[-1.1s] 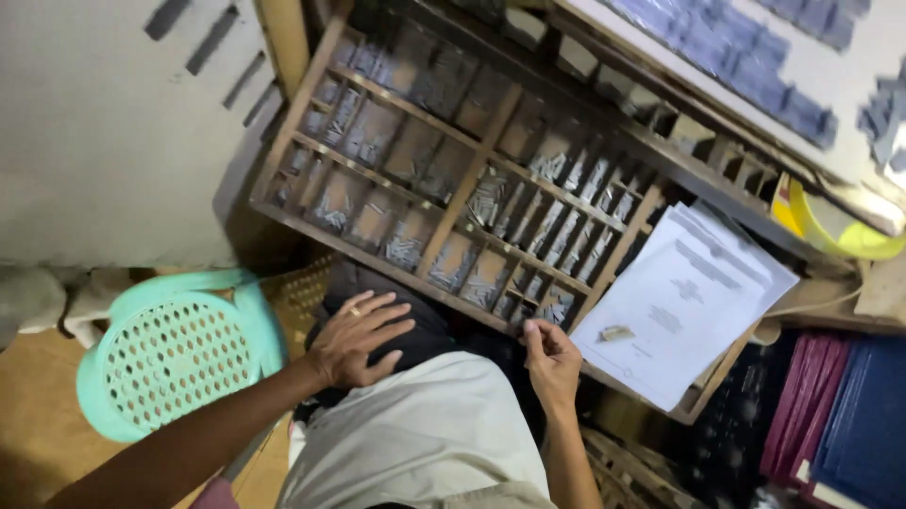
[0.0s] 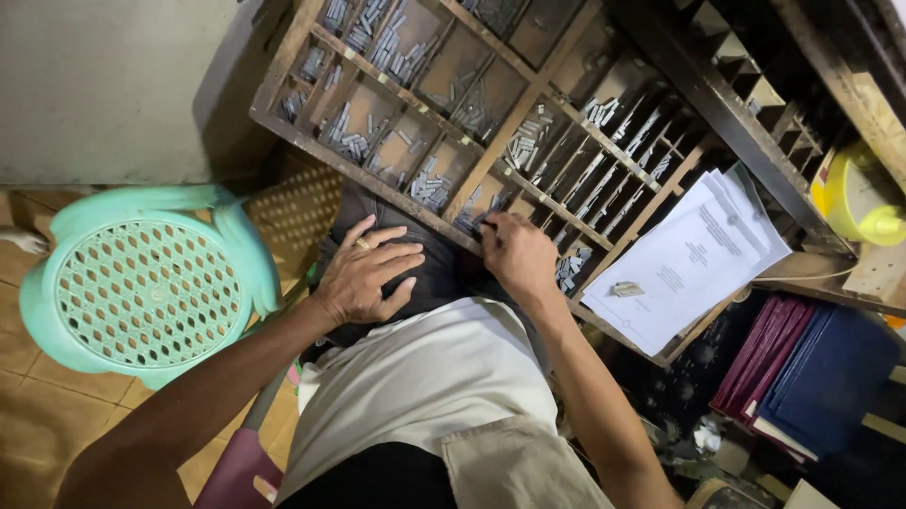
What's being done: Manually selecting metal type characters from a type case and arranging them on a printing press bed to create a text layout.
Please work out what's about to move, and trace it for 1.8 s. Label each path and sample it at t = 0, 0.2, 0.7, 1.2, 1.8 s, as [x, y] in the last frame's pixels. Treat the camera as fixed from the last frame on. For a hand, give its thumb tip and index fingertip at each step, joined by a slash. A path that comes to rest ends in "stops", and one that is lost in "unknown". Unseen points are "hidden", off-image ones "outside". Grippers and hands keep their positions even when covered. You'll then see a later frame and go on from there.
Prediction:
small metal type piece: hidden hidden [506, 225] [521, 256] [440, 219]
left hand: [413, 281]/[424, 260] [413, 281]/[424, 260] [420, 269]/[431, 256] [503, 256]/[520, 255] [410, 227]/[438, 205]
right hand: [480, 234]/[486, 227] [477, 235]/[482, 232] [504, 229]/[502, 230] [529, 255]/[526, 251] [449, 220]/[441, 218]

